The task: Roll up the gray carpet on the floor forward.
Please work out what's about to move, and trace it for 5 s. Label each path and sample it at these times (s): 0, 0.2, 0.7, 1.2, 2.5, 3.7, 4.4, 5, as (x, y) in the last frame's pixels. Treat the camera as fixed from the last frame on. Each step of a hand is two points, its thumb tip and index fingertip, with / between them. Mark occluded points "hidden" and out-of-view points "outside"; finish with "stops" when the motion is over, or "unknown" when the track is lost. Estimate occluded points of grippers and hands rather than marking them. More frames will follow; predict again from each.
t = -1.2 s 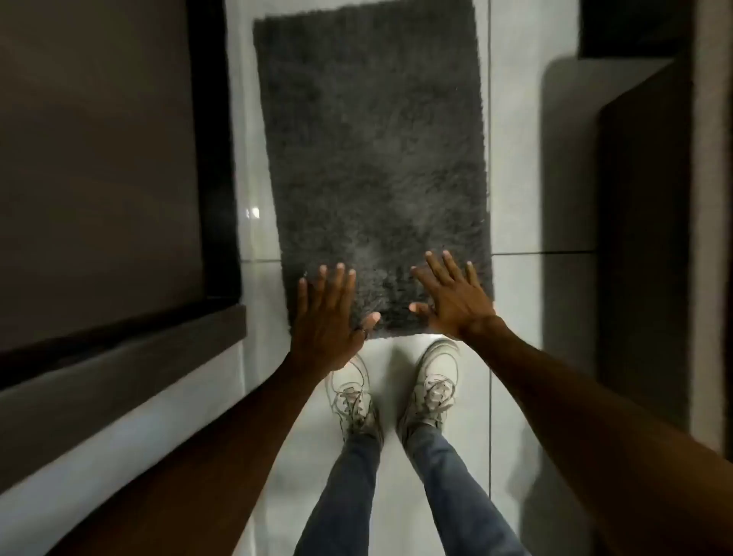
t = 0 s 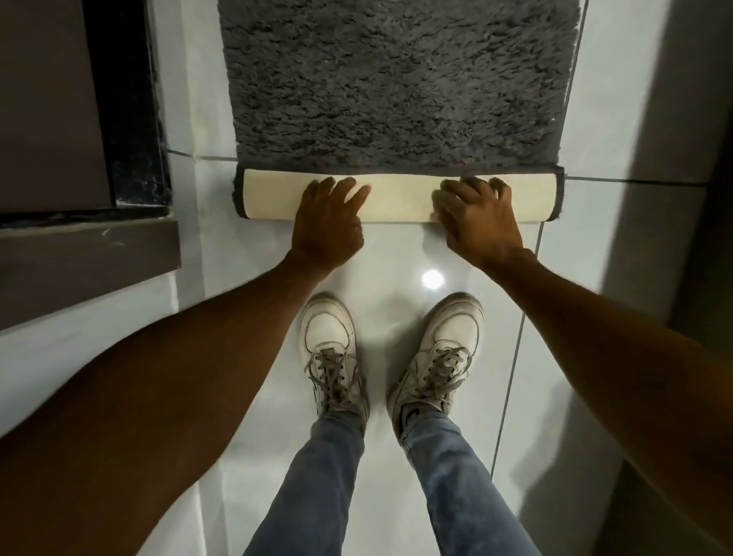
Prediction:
gray shaggy carpet with cream backing: (399, 105) (401, 124) (404, 119) (406, 131) (415, 99) (429, 97) (438, 166) (446, 147)
left hand: (348, 216)/(359, 186) (366, 227)/(358, 188) (369, 234)/(359, 209) (392, 245)/(381, 196) (402, 212)/(389, 153) (418, 207)/(413, 136) (420, 270)/(417, 227) (408, 266)/(406, 181)
right hand: (449, 218)/(445, 196) (455, 229)/(456, 184) (450, 233)/(458, 210) (418, 236)/(435, 188) (428, 200)/(440, 146) (419, 207)/(442, 143) (435, 277)/(435, 235) (434, 268)/(463, 183)

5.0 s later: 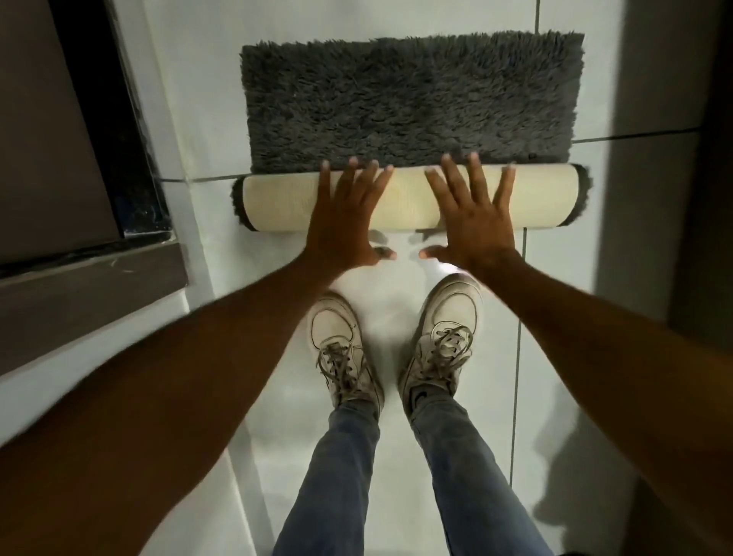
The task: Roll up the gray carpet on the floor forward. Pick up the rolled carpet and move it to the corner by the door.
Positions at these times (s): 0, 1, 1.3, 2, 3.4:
gray shaggy carpet with cream backing: (412, 135) (415, 197) (417, 187) (430, 133) hidden
left hand: (395, 255)/(381, 173) (386, 296)/(390, 239) (394, 278)/(379, 184) (362, 200)/(365, 143) unknown
right hand: (420, 253)/(436, 167) (438, 288)/(441, 223) (411, 256)/(434, 171) (418, 124)/(426, 141) unknown

